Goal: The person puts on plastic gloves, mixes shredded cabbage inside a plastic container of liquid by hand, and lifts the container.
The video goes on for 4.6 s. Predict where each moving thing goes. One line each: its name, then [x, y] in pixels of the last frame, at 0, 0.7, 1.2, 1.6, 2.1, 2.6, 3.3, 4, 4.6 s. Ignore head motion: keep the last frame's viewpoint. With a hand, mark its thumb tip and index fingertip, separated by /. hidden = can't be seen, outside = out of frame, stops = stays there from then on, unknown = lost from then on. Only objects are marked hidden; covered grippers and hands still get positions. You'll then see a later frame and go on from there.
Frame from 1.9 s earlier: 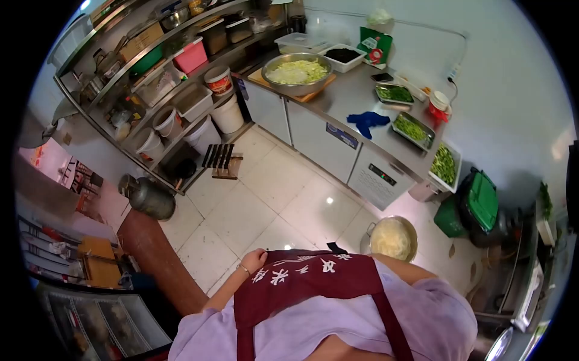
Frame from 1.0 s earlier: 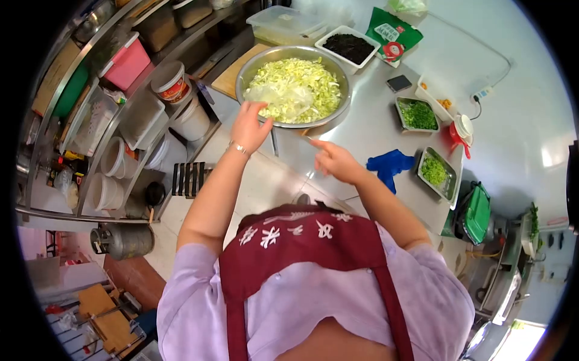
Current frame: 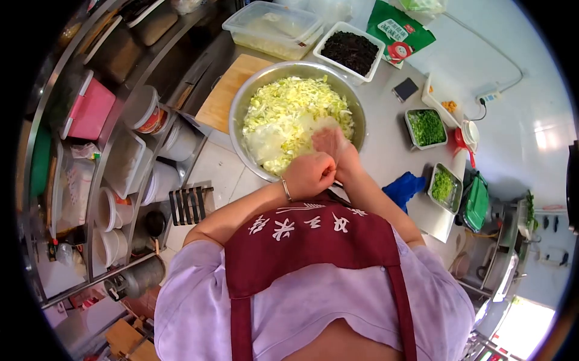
left hand: [334, 173]/[330, 171] [315, 162]/[311, 159] [284, 136]/[283, 138] [291, 134]/[291, 138] [279, 132]/[278, 135] [289, 132]/[281, 128] [278, 120]/[273, 122] [321, 160]/[318, 159] [323, 161]/[319, 160]
right hand: [335, 129]/[322, 130] [308, 142]/[312, 124] [349, 114]/[319, 117] [334, 117]/[316, 119] [311, 132]/[308, 123] [298, 152]/[314, 110] [318, 136]/[337, 112] [325, 120]/[317, 114] [333, 114]/[319, 108]

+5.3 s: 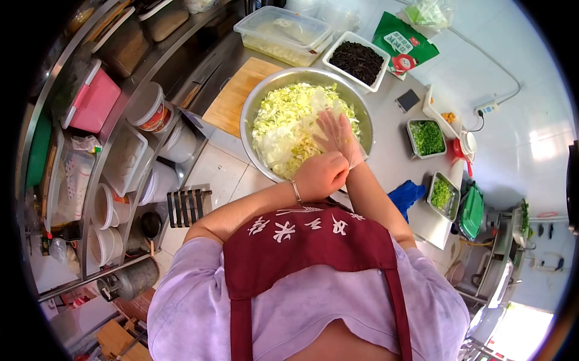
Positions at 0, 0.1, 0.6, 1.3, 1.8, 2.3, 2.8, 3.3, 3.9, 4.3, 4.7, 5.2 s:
left hand: [346, 172]/[342, 172] [346, 173]/[342, 172] [344, 174]/[339, 173] [336, 146]/[346, 147] [345, 169]/[348, 164] [350, 161]/[345, 170] [332, 154]/[324, 155] [341, 168]/[342, 163] [247, 151]/[244, 141] [248, 147]/[250, 139] [237, 137]/[236, 139] [227, 40]/[226, 39]
right hand: [342, 115]/[326, 111] [345, 114]/[326, 108] [347, 104]/[322, 95] [380, 103]/[348, 80] unknown

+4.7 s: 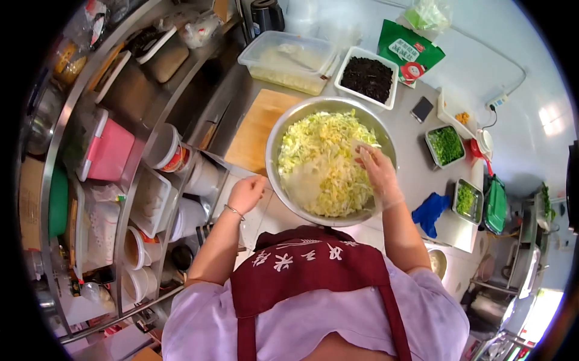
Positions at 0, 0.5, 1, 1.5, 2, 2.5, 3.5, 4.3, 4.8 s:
clear plastic lid: [289, 55] [289, 55] [295, 55] [289, 50] [243, 80] [242, 115] [251, 117] stops
pair of long brown chopsticks: [300, 61] [300, 61] [300, 61] [300, 61] [300, 61] [300, 61] [297, 61] [271, 21] [246, 23]
left hand: [265, 181]/[264, 182] [234, 76]/[232, 73] [247, 57]/[242, 62] [246, 44]/[249, 46] [190, 83]/[198, 82] [198, 113]/[203, 117] [299, 64]/[307, 60] [270, 15]/[274, 13] [240, 15]/[245, 11]
right hand: [364, 151]/[362, 149] [359, 143]/[359, 144] [336, 148]/[339, 153] [325, 139]/[329, 147] [331, 132]/[335, 138] [325, 119]/[329, 124] [317, 137]/[324, 143] [331, 137]/[335, 143] [331, 136]/[334, 139]

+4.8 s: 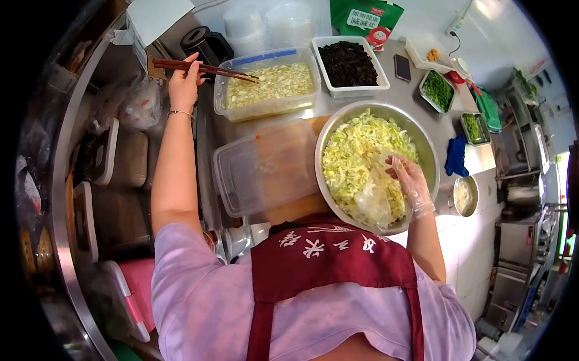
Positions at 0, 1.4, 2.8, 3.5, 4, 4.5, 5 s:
pair of long brown chopsticks: [205, 69] [265, 105] [277, 140] [253, 140] [262, 168] [265, 155] [265, 155]
left hand: [196, 63]/[198, 55] [205, 93]/[215, 79] [249, 132]/[254, 126] [193, 148]/[198, 142] [229, 179]/[233, 178] [245, 181]/[249, 181] [225, 118]/[222, 120]
right hand: [396, 161]/[391, 158] [396, 169]/[392, 161] [363, 162]/[362, 148] [392, 167]/[388, 164] [391, 170]/[389, 157] [388, 171]/[385, 158] [388, 177]/[386, 165]

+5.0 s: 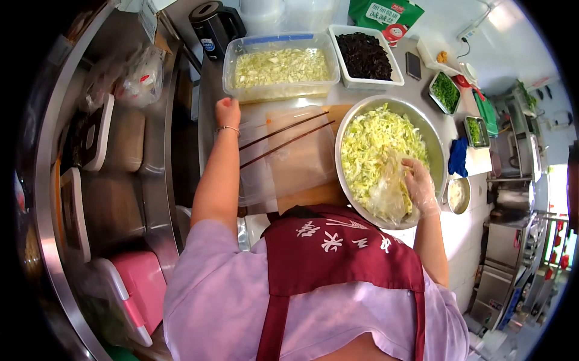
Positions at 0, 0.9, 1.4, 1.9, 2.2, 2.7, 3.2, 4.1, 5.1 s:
clear plastic container of cabbage in liquid: [281, 68] [283, 68] [282, 69] [280, 72] [273, 69] [326, 92] [426, 156] [488, 182] [471, 170]
left hand: [234, 99]/[230, 101] [231, 74]/[232, 71] [232, 71]/[232, 69] [228, 81]/[232, 72] [216, 79]/[221, 65] [252, 96]/[255, 78] [363, 149]/[373, 104] [480, 186]/[483, 174] [468, 214]/[461, 208]
right hand: [409, 174]/[406, 162] [372, 93]/[371, 90] [340, 84]/[341, 85] [334, 89]/[337, 87] [336, 80]/[339, 76] [409, 117]/[407, 113] [496, 212]/[492, 202] [510, 213]/[510, 211] [500, 148]/[497, 146]

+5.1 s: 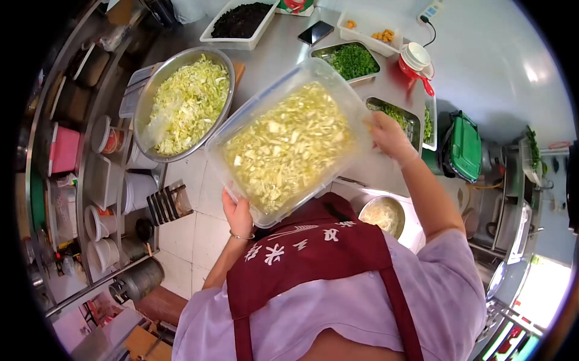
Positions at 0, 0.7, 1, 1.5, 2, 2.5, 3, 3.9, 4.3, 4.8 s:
clear plastic container of cabbage in liquid: [289, 143] [266, 148] [268, 135] [276, 118] stops
left hand: [245, 198]/[234, 182] [251, 205]/[241, 198] [261, 196]/[256, 197] [268, 181]/[274, 182] [250, 173]/[264, 179] [225, 170]/[233, 175] [227, 166]/[235, 170] [227, 164]/[235, 167] [226, 165]/[234, 168] [213, 161]/[221, 164]
right hand: [370, 124]/[367, 122] [314, 100]/[313, 99] [312, 82]/[308, 80] [273, 102]/[267, 84] [257, 102]/[260, 85] [249, 139]/[252, 118] [238, 162]/[240, 146] [235, 161]/[240, 152] [238, 150]/[240, 143] [243, 113]/[241, 105]

